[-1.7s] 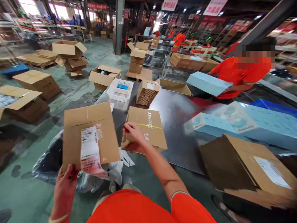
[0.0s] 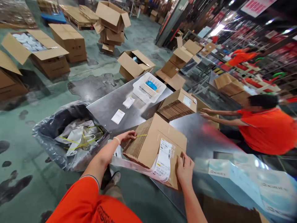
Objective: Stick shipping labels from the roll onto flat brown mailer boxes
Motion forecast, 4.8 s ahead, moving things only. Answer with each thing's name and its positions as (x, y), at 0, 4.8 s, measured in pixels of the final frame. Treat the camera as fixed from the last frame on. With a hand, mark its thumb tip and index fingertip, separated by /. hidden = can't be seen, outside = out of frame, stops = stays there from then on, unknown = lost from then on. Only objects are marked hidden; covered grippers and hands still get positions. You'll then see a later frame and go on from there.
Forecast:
bundle of flat brown mailer boxes: (146, 149) (151, 154)
left hand: (138, 140)/(134, 137) (128, 150)/(125, 138)

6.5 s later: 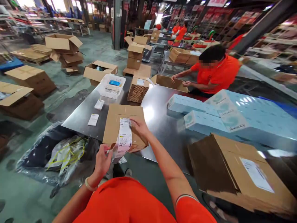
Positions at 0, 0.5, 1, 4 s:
strip of shipping labels: (123, 142) (123, 144) (107, 173) (97, 167)
left hand: (113, 149)/(110, 148) (119, 146)/(120, 151) (104, 169)/(101, 175) (89, 166)/(89, 170)
right hand: (131, 122)/(127, 121) (123, 127)/(118, 125) (121, 125)/(119, 117) (106, 148)/(106, 151)

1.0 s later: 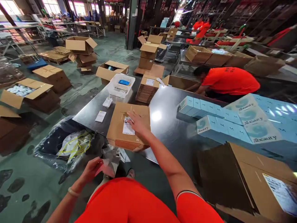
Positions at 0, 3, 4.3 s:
strip of shipping labels: (108, 167) (99, 160) (115, 154)
left hand: (105, 163)/(102, 168) (92, 158)/(92, 162) (119, 154)/(119, 147)
right hand: (125, 124)/(124, 116) (109, 144)/(110, 147) (120, 150)/(119, 152)

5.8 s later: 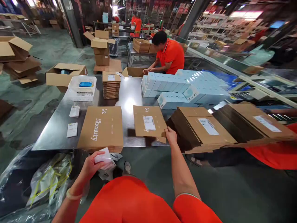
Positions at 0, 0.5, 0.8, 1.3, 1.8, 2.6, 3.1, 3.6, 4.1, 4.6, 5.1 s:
strip of shipping labels: (104, 157) (90, 167) (93, 171) (99, 149) (86, 163) (105, 162) (93, 170) (96, 164) (102, 162) (91, 164) (106, 163)
flat brown mailer box: (149, 122) (149, 130) (149, 130) (149, 130) (149, 130) hidden hidden hidden hidden hidden hidden
flat brown mailer box: (102, 127) (102, 127) (102, 127) (102, 127) (102, 127) (153, 126) (152, 130) (152, 130) (152, 130) (152, 130) hidden
flat brown mailer box: hidden hidden hidden hidden hidden (102, 128) (102, 128) (102, 128) (102, 128) (107, 127) (154, 128)
left hand: (106, 161)/(105, 156) (77, 157)/(74, 153) (98, 172)/(94, 161) (103, 163)/(103, 158) (84, 157)/(84, 159) (106, 167)/(105, 157) (71, 161)/(75, 156) (100, 162)/(98, 157) (103, 167)/(103, 168) (93, 149)/(91, 144) (106, 165)/(107, 152)
right hand: (164, 127)/(167, 126) (96, 167)/(98, 164) (91, 165)/(94, 162) (105, 128)/(106, 129) (94, 130)/(96, 119) (163, 125)/(168, 123) (96, 164)/(97, 158) (101, 155)/(100, 159) (109, 120)/(109, 117) (119, 124)/(124, 118) (163, 127)/(169, 123)

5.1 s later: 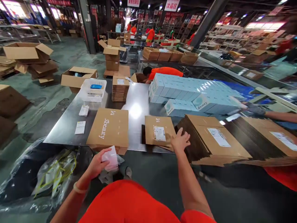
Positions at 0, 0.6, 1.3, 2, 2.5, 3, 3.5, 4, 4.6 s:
strip of shipping labels: (110, 159) (94, 166) (107, 147) (96, 156) (108, 155) (98, 159) (101, 162) (103, 156) (109, 146)
flat brown mailer box: (109, 127) (109, 127) (109, 127) (111, 129) (138, 132) (159, 134) stops
left hand: (111, 162)/(112, 150) (89, 162)/(89, 151) (109, 160)/(110, 157) (94, 144)/(91, 139) (111, 154)/(110, 149) (94, 151)/(90, 143) (104, 160)/(102, 154) (106, 154)/(104, 149) (110, 158)/(111, 153)
right hand: (169, 132)/(176, 128) (96, 165)/(98, 157) (114, 121)/(116, 123) (122, 126)/(126, 119) unknown

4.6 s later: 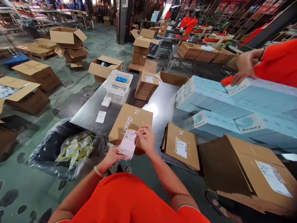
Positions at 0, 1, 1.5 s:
strip of shipping labels: (128, 145) (118, 158) (130, 161)
flat brown mailer box: (132, 125) (138, 127) (198, 151)
left hand: (128, 158)/(128, 153) (122, 144)/(122, 140) (131, 160)/(130, 149)
right hand: (136, 131)/(135, 133) (154, 137)/(154, 134) (168, 148)/(169, 144)

